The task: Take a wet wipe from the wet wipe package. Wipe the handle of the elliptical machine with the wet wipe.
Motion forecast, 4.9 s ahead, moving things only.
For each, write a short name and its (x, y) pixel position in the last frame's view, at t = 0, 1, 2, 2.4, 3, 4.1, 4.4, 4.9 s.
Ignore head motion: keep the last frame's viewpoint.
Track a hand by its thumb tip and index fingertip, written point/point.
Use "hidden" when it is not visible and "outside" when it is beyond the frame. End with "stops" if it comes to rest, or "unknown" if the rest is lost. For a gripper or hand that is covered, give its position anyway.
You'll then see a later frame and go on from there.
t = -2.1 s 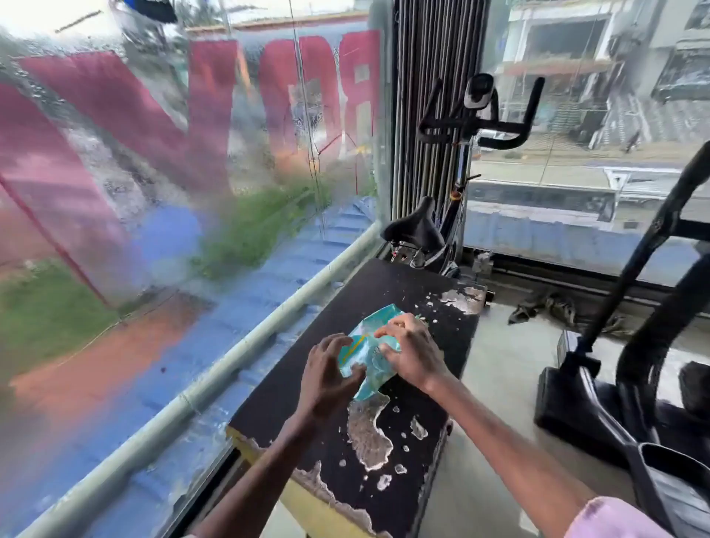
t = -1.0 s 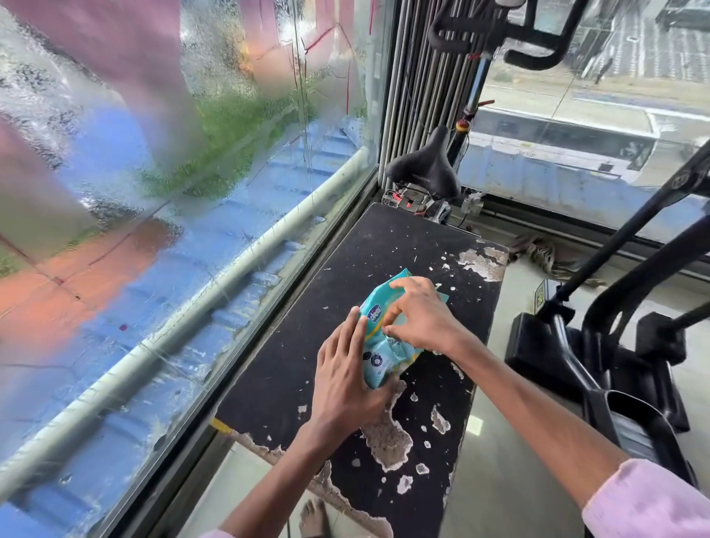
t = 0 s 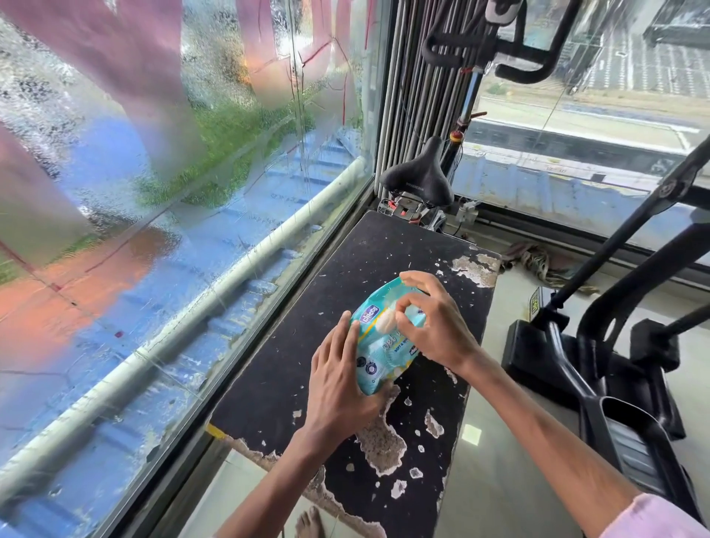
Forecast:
teal wet wipe package: (385, 334) (412, 300) stops
white wet wipe: (390, 318) (515, 399) (682, 463) (657, 417) (637, 358) (640, 342) (639, 339) (622, 356)
left hand: (393, 382)/(360, 324) (502, 388)/(498, 400) (663, 462)/(658, 419) (650, 407)/(652, 392) (627, 325)/(617, 338) (606, 339)/(626, 326) (616, 341)/(633, 319) (638, 354)/(622, 348)
right hand: (397, 314)/(400, 315) (547, 402)/(541, 389) (684, 459)/(690, 455) (692, 415)/(682, 400) (661, 357)/(654, 355) (662, 361)/(671, 358) (676, 352)/(676, 345) (634, 342)/(652, 328)

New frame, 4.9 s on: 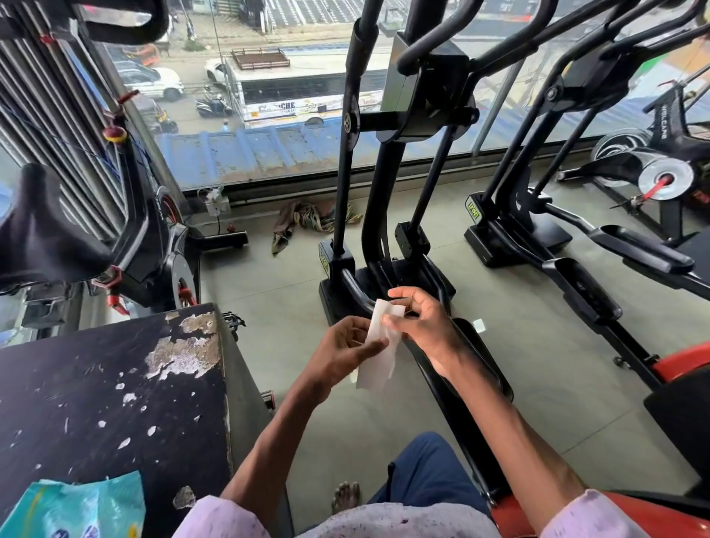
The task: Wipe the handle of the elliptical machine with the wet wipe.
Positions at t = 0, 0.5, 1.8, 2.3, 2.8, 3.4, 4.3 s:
white wet wipe: (380, 344) (381, 325) (374, 344) (386, 344) (364, 352) (370, 332) (374, 339)
left hand: (389, 342)/(377, 334) (379, 343)/(369, 340) (349, 332)/(356, 329) (372, 355)/(372, 351) (352, 353)/(359, 362) (353, 343)/(373, 335) (359, 342)/(362, 341)
right hand: (382, 321)/(388, 295) (379, 311)/(389, 301) (381, 340)/(387, 334) (383, 345)/(383, 336) (377, 345)/(372, 341) (378, 358)/(369, 348) (377, 340)/(371, 339)

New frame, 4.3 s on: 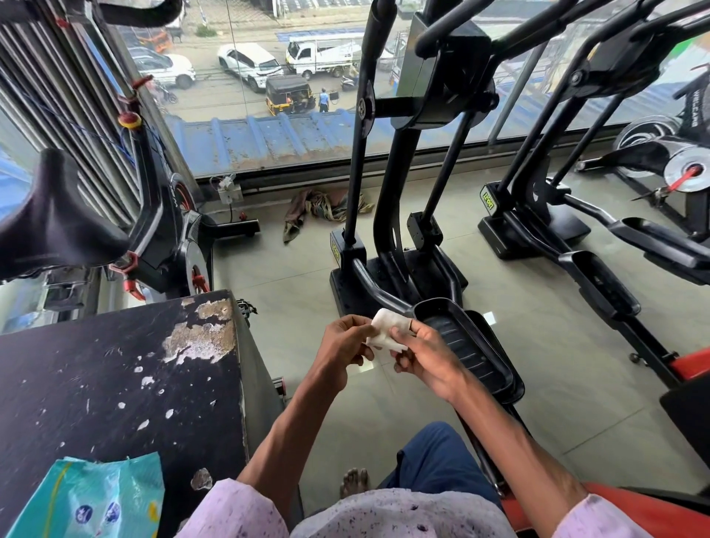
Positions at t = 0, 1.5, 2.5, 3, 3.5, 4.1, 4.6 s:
white wet wipe: (388, 329) (417, 307) outside outside outside outside outside
left hand: (374, 332)/(376, 331) (401, 311)/(399, 302) outside outside outside outside outside
right hand: (391, 331)/(385, 329) (415, 307)/(410, 305) outside outside outside outside outside

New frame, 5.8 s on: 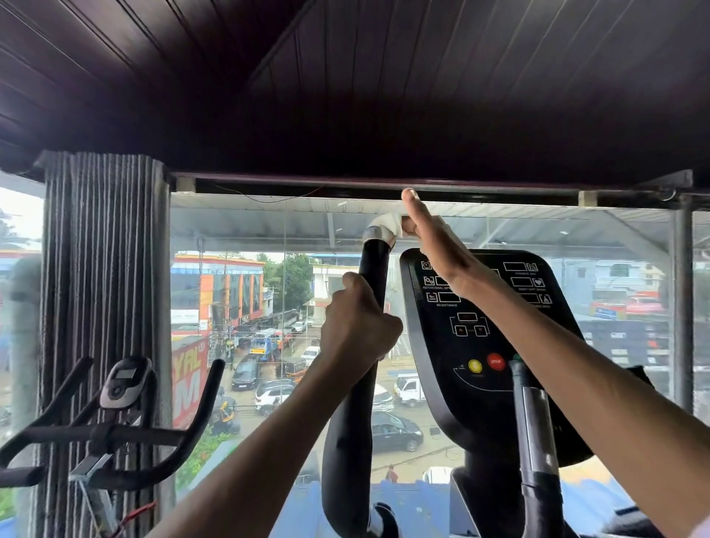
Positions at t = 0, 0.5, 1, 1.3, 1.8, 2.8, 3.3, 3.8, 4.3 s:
white wet wipe: (387, 225) (373, 223) (369, 223) (399, 242) (400, 249) (376, 250) (367, 247) hidden hidden
left hand: (377, 322)/(365, 300) (380, 322)/(365, 299) (378, 319)/(364, 299) (378, 318)/(364, 295) (380, 318)/(364, 295) (381, 327)/(361, 309) (379, 326)/(362, 309) (379, 340)/(361, 317) (377, 350)/(361, 327)
right hand: (403, 192)/(385, 228) (372, 224)/(374, 240) (369, 215)/(394, 236) (401, 232)/(396, 242) (400, 252)/(391, 253) (411, 246)/(374, 237) (407, 259)/(370, 242) (408, 269)/(370, 253) (402, 287)/(361, 272)

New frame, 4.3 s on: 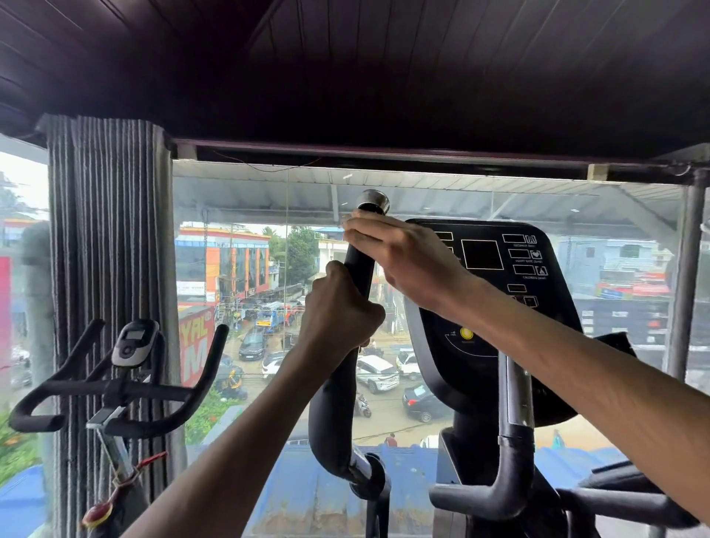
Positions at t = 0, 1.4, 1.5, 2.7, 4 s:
left hand: (366, 310)/(351, 288) (370, 336)/(354, 338) (375, 330)/(353, 348) (287, 311)/(373, 361) (307, 241)/(354, 293)
right hand: (393, 251)/(353, 235) (378, 289)/(344, 275) (388, 289)/(350, 274) (360, 356)/(335, 342) (382, 297)/(350, 280)

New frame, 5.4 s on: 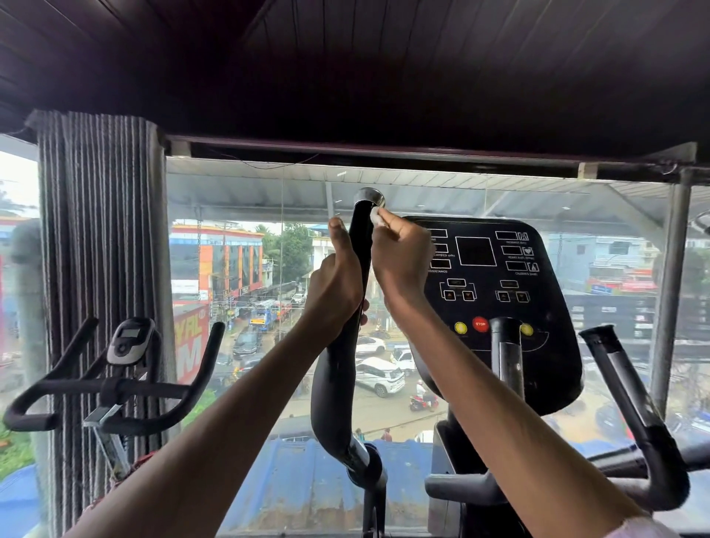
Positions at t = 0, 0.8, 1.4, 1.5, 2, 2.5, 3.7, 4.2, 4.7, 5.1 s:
white wet wipe: (378, 216) (385, 241) (379, 251) (376, 252) (371, 299) (359, 331) (377, 279) (303, 233) hidden hidden
left hand: (338, 218)/(373, 278) (355, 228)/(363, 266) (335, 274)/(356, 329) (335, 277)/(357, 333) (333, 286)/(361, 339) (316, 326)/(362, 353) (362, 265)/(358, 259) (307, 226)/(307, 253) (346, 233)/(334, 231) (338, 244)/(347, 248)
right hand: (383, 228)/(380, 209) (376, 233)/(368, 237) (379, 249)/(383, 238) (377, 267)/(378, 250) (375, 315)/(375, 289) (370, 362)/(364, 329) (393, 274)/(393, 255) (336, 267)/(359, 267) (332, 311)/(343, 297) (330, 310)/(342, 295)

